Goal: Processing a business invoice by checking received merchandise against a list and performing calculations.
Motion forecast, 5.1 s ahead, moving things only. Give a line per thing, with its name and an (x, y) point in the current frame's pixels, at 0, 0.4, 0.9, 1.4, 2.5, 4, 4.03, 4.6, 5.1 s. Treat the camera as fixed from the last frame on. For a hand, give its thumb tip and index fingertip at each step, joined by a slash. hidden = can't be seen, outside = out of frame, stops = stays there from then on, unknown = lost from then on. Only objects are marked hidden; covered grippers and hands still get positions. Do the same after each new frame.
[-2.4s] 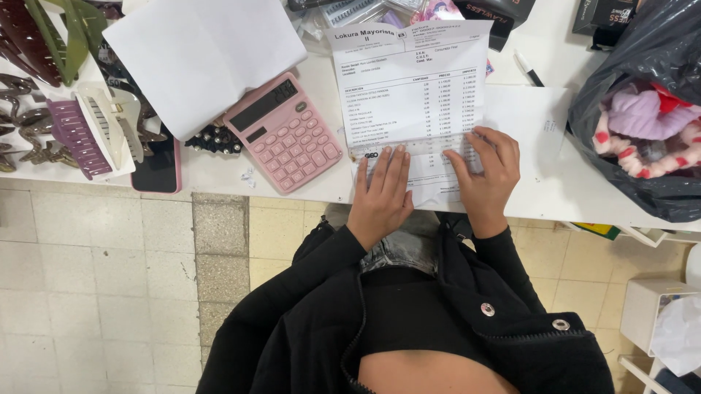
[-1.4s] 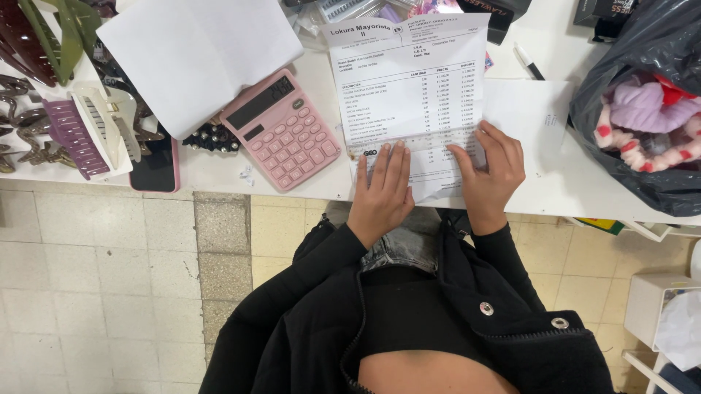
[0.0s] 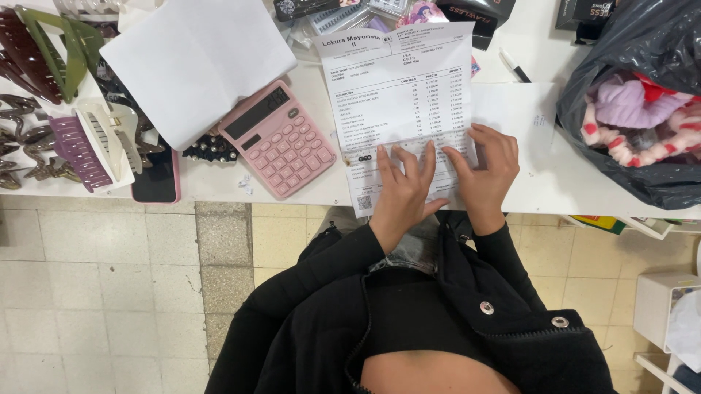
printed invoice sheet: (401, 118) (405, 118) (388, 127) (383, 135) (392, 117) stops
clear plastic ruler: (407, 148) (408, 148) (391, 157) (385, 161) (395, 155) stops
purple pen: hidden hidden hidden hidden (521, 107) (548, 126) stops
left hand: (446, 197)/(428, 141) (447, 204)/(424, 139) (423, 195)/(400, 149) (408, 197)/(387, 152) (418, 198)/(391, 164) (418, 198)/(396, 161) (418, 198)/(396, 161) (417, 198)/(396, 161) (420, 200)/(392, 153)
right hand: (447, 148)/(470, 131) (491, 137)/(498, 122) (460, 159)/(464, 134) (453, 152)/(455, 134) (496, 136)/(499, 129) (448, 152)/(449, 145) stops

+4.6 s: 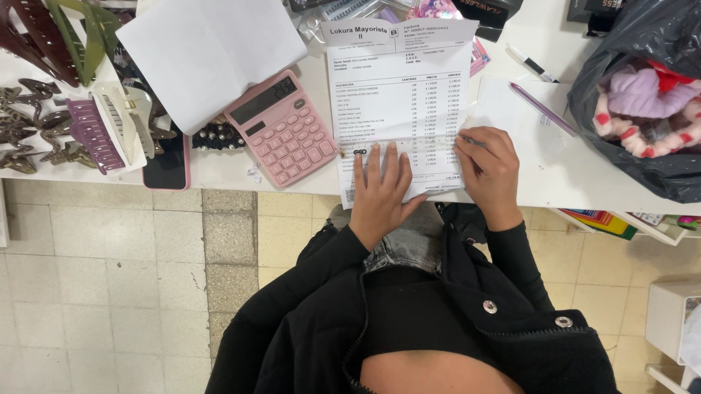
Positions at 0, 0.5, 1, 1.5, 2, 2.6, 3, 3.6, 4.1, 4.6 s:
printed invoice sheet: (402, 112) (402, 112) (401, 113) (400, 112) (399, 117) (400, 119) (412, 117) (400, 118) (372, 100) (384, 101)
black pen with white cap: (531, 65) (531, 65) (531, 65) (531, 65) (531, 65) (531, 65) (531, 65) (531, 65) (532, 46) (593, 115)
left hand: (423, 194)/(403, 157) (426, 196)/(399, 147) (420, 188)/(397, 148) (418, 192)/(396, 151) (384, 181)/(366, 155) (335, 195)/(331, 207) (353, 197)/(349, 199) (342, 184)/(339, 182) (319, 180)/(313, 189) (471, 158)/(475, 131)
right hand: (457, 147)/(458, 141) (458, 148)/(459, 140) (462, 150)/(463, 140) (480, 141)/(479, 135) (477, 141)/(485, 126) (459, 106)/(476, 87) (473, 101)/(479, 92) (511, 88)/(523, 77) (521, 54)/(528, 60) (570, 120)/(562, 110)

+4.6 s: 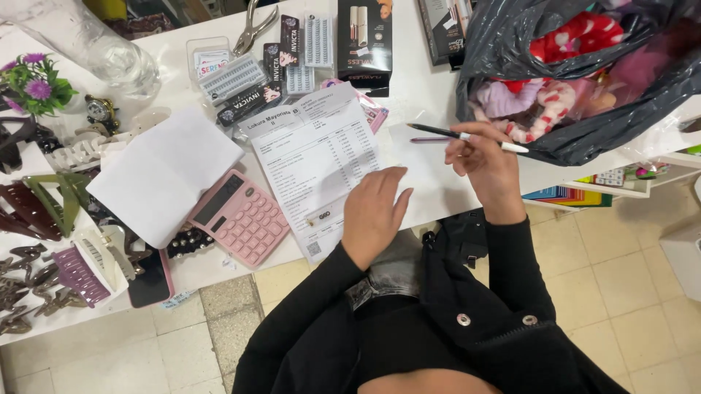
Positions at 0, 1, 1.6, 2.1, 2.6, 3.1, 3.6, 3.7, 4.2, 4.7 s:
black pen with white cap: (466, 137) (469, 159) (511, 168) (478, 182) (475, 138) (463, 153) (457, 152) stops
purple pen: (436, 140) (454, 138) (467, 139) (476, 139) stops
small white note paper: (430, 159) (434, 151) (452, 183) (440, 177) (430, 165) stops
left hand: (407, 191)/(402, 169) (415, 185)/(416, 181) (412, 181)/(417, 176) (432, 214)/(438, 192) (441, 220)/(440, 186) (429, 214)/(436, 187) stops
right hand: (474, 138)/(464, 133) (468, 157)/(460, 147) (484, 147)/(476, 139) (453, 165)/(450, 158) (435, 159)/(432, 162) (427, 169)/(426, 168) stops

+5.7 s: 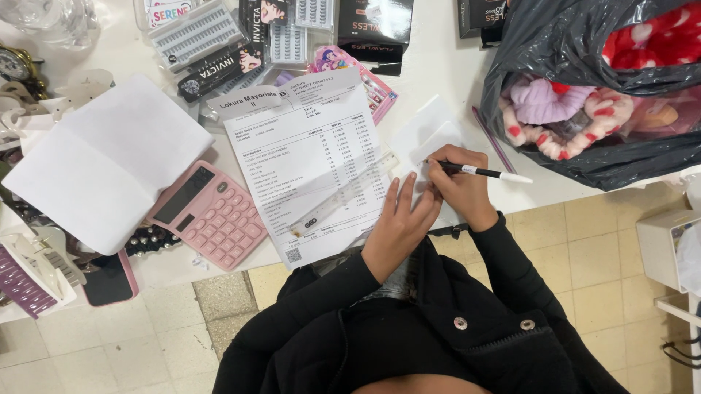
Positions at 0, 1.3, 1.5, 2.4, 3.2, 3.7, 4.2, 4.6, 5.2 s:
black pen with white cap: (478, 171) (483, 166) (484, 166) (349, 243) (308, 255) (333, 255) (316, 225) (309, 223) (321, 253)
left hand: (423, 217)/(435, 190) (424, 217)/(437, 188) (423, 218)/(436, 188) (330, 242)/(326, 237) (275, 239)/(253, 230) (274, 244)/(261, 234) (271, 241)/(256, 229) stops
right hand: (432, 161)/(433, 162) (438, 157)/(436, 157) (437, 157)/(437, 157) (327, 222)/(310, 206) (279, 247)/(262, 221) (302, 234)/(286, 223) (289, 213)/(293, 194) (284, 221)/(279, 190) (292, 241)/(279, 214)

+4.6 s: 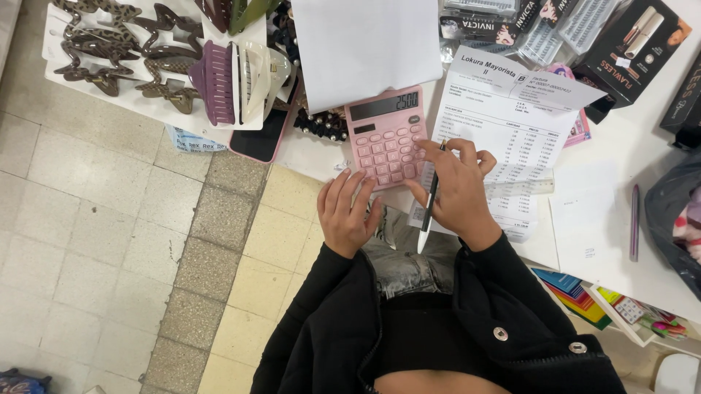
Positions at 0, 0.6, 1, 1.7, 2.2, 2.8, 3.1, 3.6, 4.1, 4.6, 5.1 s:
black pen with white cap: (432, 197) (425, 228) (430, 221) (442, 216) (444, 220) (420, 237) (421, 233) (403, 187) (410, 225) (414, 215) (416, 185)
left hand: (376, 195)/(372, 178) (375, 197)/(369, 177) (374, 204)/(371, 187) (376, 206)/(373, 189) (379, 206)/(377, 190) (382, 205)/(382, 191) (377, 203)/(377, 190) (364, 193)/(357, 175) (362, 190)/(359, 171) (365, 191)/(359, 171) (377, 197)/(376, 182)
right hand: (407, 184)/(424, 156) (400, 205)/(407, 176) (409, 196)/(418, 172) (423, 188)/(437, 165) (427, 190)/(436, 167) (403, 211)/(410, 190) (406, 207)/(414, 187) (386, 177)/(410, 123) (393, 202)/(403, 184) (396, 193)/(414, 171) (396, 178)/(421, 123)

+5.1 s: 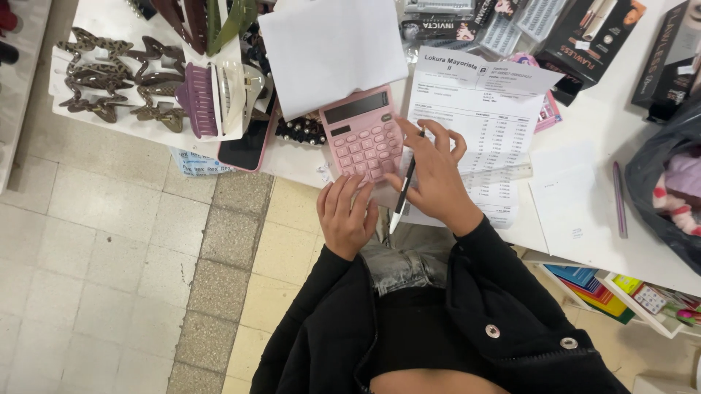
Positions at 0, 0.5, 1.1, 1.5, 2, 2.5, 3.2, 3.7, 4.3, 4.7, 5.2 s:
black pen with white cap: (406, 182) (638, 210) (600, 205) (598, 210) (599, 212) (600, 214) (608, 213) stops
left hand: (372, 198)/(370, 183) (490, 231)/(508, 201) (507, 238)/(529, 214) (503, 241)/(522, 221) stops
right hand: (387, 177)/(404, 122) (593, 175)/(580, 177) (547, 189)/(549, 187) (548, 191)/(547, 188) (551, 192)/(549, 188) (552, 193)/(551, 189) (557, 191)/(556, 189) stops

